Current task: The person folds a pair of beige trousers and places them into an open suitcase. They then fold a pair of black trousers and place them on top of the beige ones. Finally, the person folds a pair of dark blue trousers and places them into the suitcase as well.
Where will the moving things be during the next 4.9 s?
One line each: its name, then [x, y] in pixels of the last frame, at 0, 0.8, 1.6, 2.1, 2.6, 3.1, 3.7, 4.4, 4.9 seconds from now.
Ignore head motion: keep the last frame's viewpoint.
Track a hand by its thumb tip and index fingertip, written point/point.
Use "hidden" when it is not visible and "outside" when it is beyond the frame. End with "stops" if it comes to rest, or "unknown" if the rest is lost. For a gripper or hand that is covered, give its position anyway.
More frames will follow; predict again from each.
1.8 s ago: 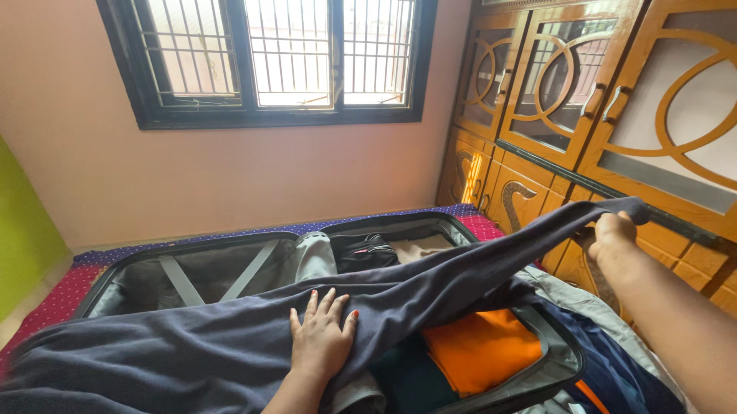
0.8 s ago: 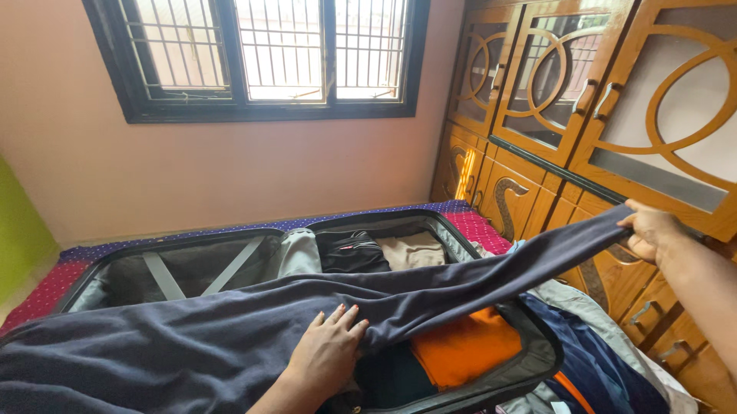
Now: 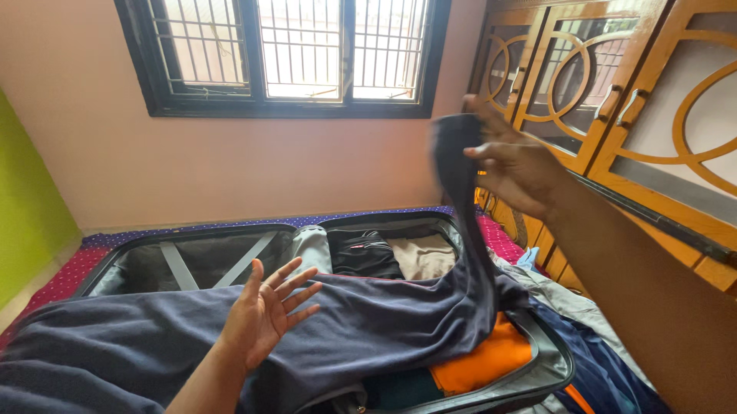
dark blue trousers: [334, 328] [297, 336] [275, 341] [268, 344] [271, 342] [267, 340] [268, 345] stops
left hand: [250, 259]/[302, 261] [264, 298]/[277, 294] [134, 314]/[148, 315] [156, 332]/[147, 301] [145, 337]/[126, 341] [131, 290]/[129, 290] [150, 326]/[140, 304] [148, 328]/[138, 310] [161, 327]/[163, 305]
right hand: [482, 154]/[476, 105] [412, 269]/[405, 256] [402, 270]/[395, 260] [401, 277]/[394, 272] [404, 278]/[395, 274] stops

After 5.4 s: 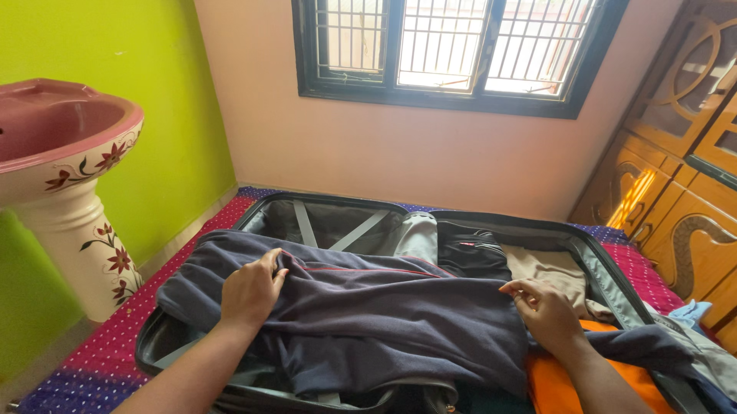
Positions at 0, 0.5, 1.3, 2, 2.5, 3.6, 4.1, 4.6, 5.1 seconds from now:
dark blue trousers: [368, 313] [369, 313] [369, 314] [367, 316] [367, 317] [357, 282] [359, 309] [359, 306] [354, 303]
left hand: [287, 270]/[279, 250] [285, 271]/[279, 256] [284, 273]/[279, 263] [272, 283]/[263, 284] [265, 290]/[259, 286] [255, 195]/[257, 157] [246, 261]/[234, 244] [256, 279]/[239, 269] [244, 250]/[260, 223]

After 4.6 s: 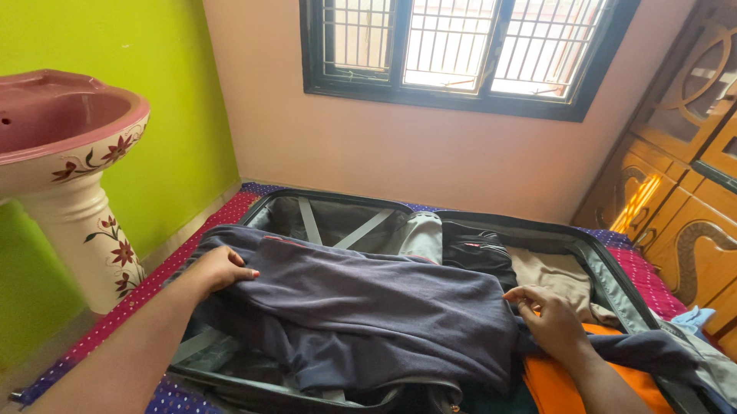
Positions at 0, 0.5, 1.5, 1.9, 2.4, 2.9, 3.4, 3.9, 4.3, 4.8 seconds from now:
dark blue trousers: [363, 305] [359, 302] [333, 300] [333, 300] [321, 298] [326, 297] [318, 297] [321, 292] [325, 293] [326, 297]
left hand: [260, 275]/[243, 265] [250, 246]/[265, 219] [187, 273]/[204, 245] [188, 274]/[198, 243] [412, 333]/[425, 309] [482, 384]/[483, 376] [500, 366]/[497, 362] [499, 381]/[505, 377] [495, 361]/[494, 347] [467, 353]/[478, 311]
right hand: [518, 301]/[509, 296] [518, 301]/[510, 296] [519, 303]/[509, 295] [518, 303]/[509, 296] [517, 306]/[507, 297] [514, 308]/[504, 301] [472, 284]/[462, 275] [477, 279]/[471, 266] [471, 279]/[467, 266] [493, 265]/[474, 257]

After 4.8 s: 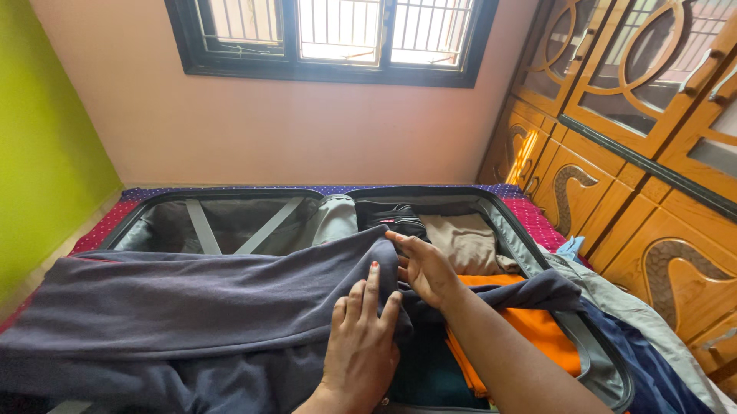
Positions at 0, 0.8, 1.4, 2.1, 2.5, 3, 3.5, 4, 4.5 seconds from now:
left hand: [388, 335]/[394, 291] [335, 268]/[329, 262] [351, 269]/[351, 256] [378, 311]/[381, 285] [406, 335]/[404, 306] [404, 337]/[403, 312] [407, 337]/[406, 313] [389, 300]/[401, 288] [394, 280]/[406, 277]
right hand: [405, 238]/[386, 234] [403, 248]/[395, 241] [415, 354]/[398, 347] [405, 289]/[406, 283] [406, 247]/[408, 245] [408, 255]/[406, 251] [410, 270]/[393, 254] [420, 340]/[401, 317] [388, 350]/[382, 345]

